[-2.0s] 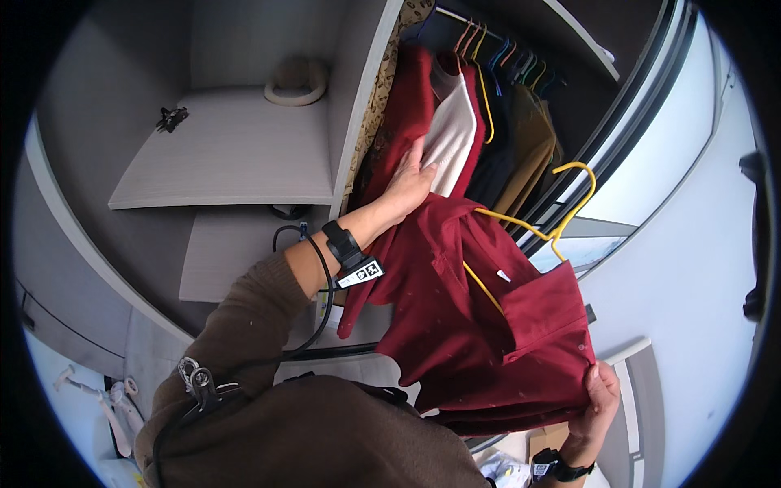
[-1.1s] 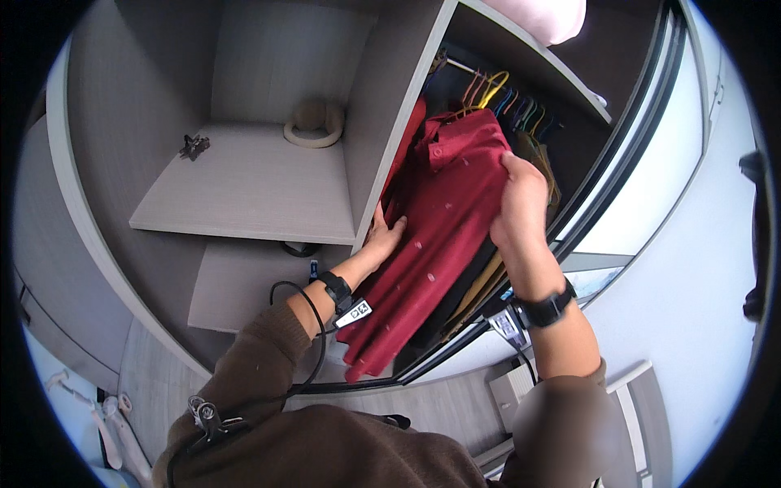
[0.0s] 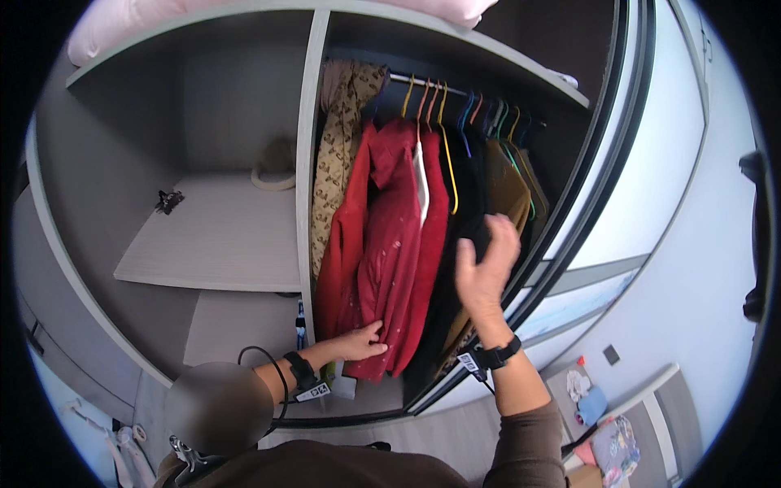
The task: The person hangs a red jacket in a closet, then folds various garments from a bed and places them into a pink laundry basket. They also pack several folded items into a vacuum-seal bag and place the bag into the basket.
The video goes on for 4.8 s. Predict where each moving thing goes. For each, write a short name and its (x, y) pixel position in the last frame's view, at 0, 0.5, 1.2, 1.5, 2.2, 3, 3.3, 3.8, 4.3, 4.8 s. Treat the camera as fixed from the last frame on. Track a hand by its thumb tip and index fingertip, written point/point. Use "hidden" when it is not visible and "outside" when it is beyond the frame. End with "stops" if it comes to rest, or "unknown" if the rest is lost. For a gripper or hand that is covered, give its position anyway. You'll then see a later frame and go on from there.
dark red jacket on yellow hanger: (388, 250) (415, 248) stops
mustard brown garment: (508, 201) (457, 232) (446, 239) (443, 233) (454, 211) (433, 222) stops
navy floral jacket: hidden (475, 210) (468, 235) (460, 256) (456, 246) (438, 229) (427, 226) (452, 293) stops
left hand: (387, 349)/(379, 322) (421, 339)/(420, 339) (432, 285)/(442, 254) (410, 283)/(425, 247) (428, 272)/(426, 258) (403, 293)/(411, 264) (400, 316)/(406, 286) (345, 376)/(352, 361) (307, 359)/(322, 347) (351, 350)/(361, 336)
right hand: (468, 245)/(490, 220) (421, 253)/(452, 226) (423, 267)/(436, 239) (464, 256)/(479, 241) (398, 316)/(392, 295) (389, 274)/(399, 253) (381, 287)/(390, 270) (338, 352)/(339, 348) (517, 117)/(517, 100) (546, 71)/(544, 69)

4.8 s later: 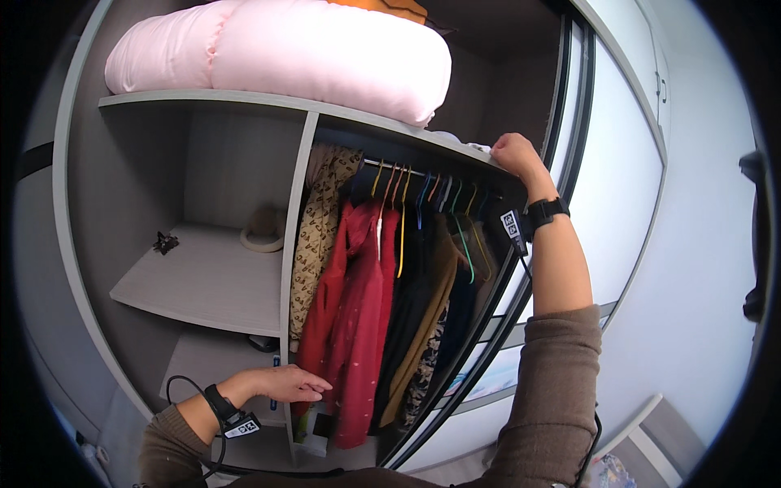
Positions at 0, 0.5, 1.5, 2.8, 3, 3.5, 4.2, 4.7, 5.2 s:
left hand: (320, 398)/(330, 388) (339, 399)/(348, 387) outside unknown
right hand: (495, 152)/(495, 150) (463, 167)/(450, 164) (258, 473)/(255, 474) outside outside unknown

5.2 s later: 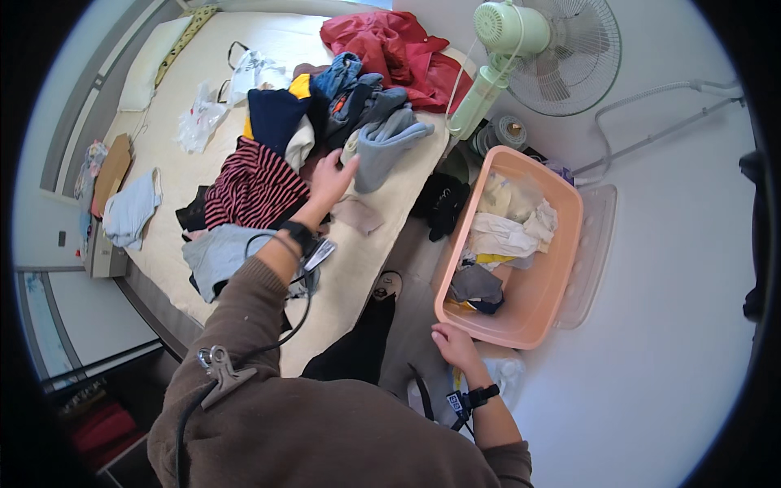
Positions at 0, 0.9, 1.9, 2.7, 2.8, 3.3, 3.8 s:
folded gray sweatpants: (386, 146) (420, 255) (469, 285) (475, 358) (474, 355) (482, 343) (481, 345)
small gray garment: (475, 284) (475, 284) (475, 284) (471, 289) (467, 286) (504, 175) (502, 187)
small white garment: hidden hidden hidden hidden hidden (494, 283) (464, 284)
left hand: (357, 161)/(340, 152) (410, 265)/(439, 260) (486, 274)/(485, 266) (473, 288)/(483, 276) (475, 282)/(480, 274) (513, 191)/(522, 175) (446, 276)/(458, 262)
right hand: (435, 334)/(434, 327) (462, 241)/(430, 260) (516, 335)/(510, 314) (489, 385)/(474, 376) (489, 382)/(474, 373) (491, 371)/(478, 358) (490, 376)/(476, 364)

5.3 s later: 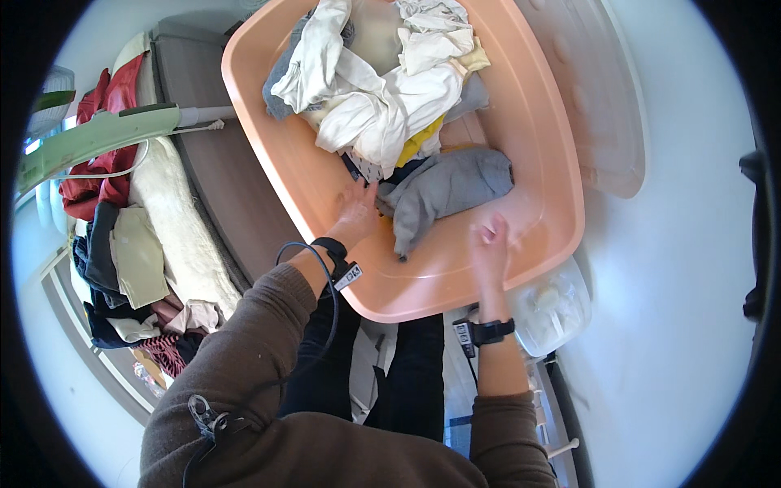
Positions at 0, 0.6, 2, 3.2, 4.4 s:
folded gray sweatpants: (445, 192) (436, 190) (245, 326) hidden hidden
folded dark gray jeans: (103, 250) (103, 250) (119, 246) (223, 269) (407, 285)
left hand: (378, 213)/(378, 184) (385, 226)/(382, 216) (139, 265)/(121, 256) (171, 283)/(205, 251) (301, 369)/(309, 325)
right hand: (476, 228)/(495, 215) (468, 189)/(481, 171) (135, 228)/(154, 222) (250, 324)/(246, 268) (488, 247)/(499, 229)

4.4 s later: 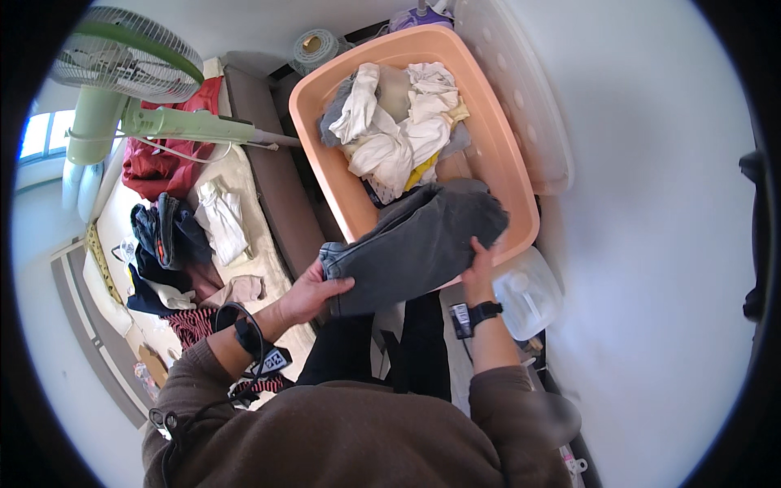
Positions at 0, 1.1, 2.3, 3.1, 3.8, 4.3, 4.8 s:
folded dark gray jeans: (415, 248) (410, 219) (410, 219) (410, 219) (410, 219) hidden hidden
jeans with orange patch: (165, 232) (165, 232) (187, 230) (342, 248) (450, 222) (434, 212) (437, 214)
left hand: (349, 286)/(356, 259) (360, 267)/(356, 257) (172, 283)/(161, 277) (302, 302)/(331, 280) (384, 255)/(382, 232) (419, 247)/(408, 222) (422, 233)/(412, 223)
right hand: (469, 236)/(477, 226) (443, 240)/(444, 238) (207, 218)/(212, 235) (401, 185)/(397, 183) (486, 236)/(489, 234) (457, 215)/(466, 192) (466, 207)/(476, 199)

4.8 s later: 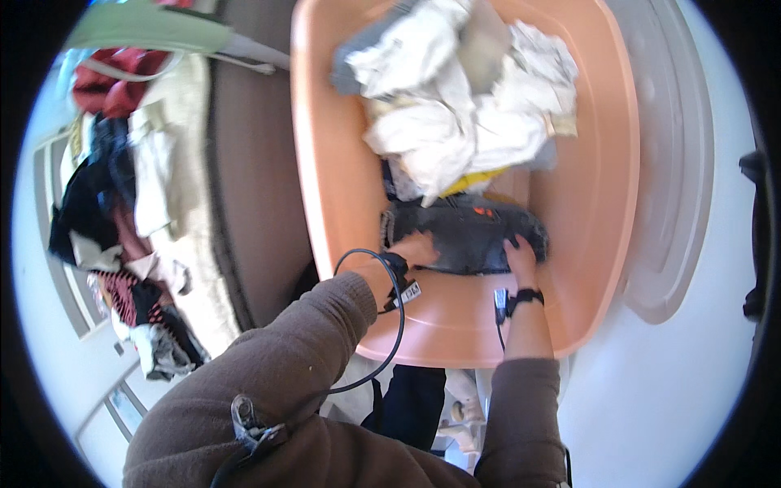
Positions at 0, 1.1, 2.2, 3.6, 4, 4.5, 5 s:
jeans with orange patch: (464, 237) hidden (469, 280) (469, 280) hidden hidden hidden
folded navy pants: (120, 165) (138, 147) (343, 328) (471, 250) stops
navy, yellow and white top: (76, 244) (76, 244) (76, 244) (76, 244) (76, 244) (80, 239) (83, 259)
left hand: (435, 256)/(427, 234) (141, 174)/(142, 164) (255, 415)/(277, 399) (390, 294)/(391, 285) (232, 231)/(227, 213) (97, 197)/(85, 199) (91, 235)/(94, 237)
right hand: (503, 242)/(518, 235) (219, 215)/(230, 208) (367, 323)/(349, 304) (511, 311)/(518, 304) (411, 276)/(413, 265) (275, 211)/(280, 201) (234, 218)/(243, 214)

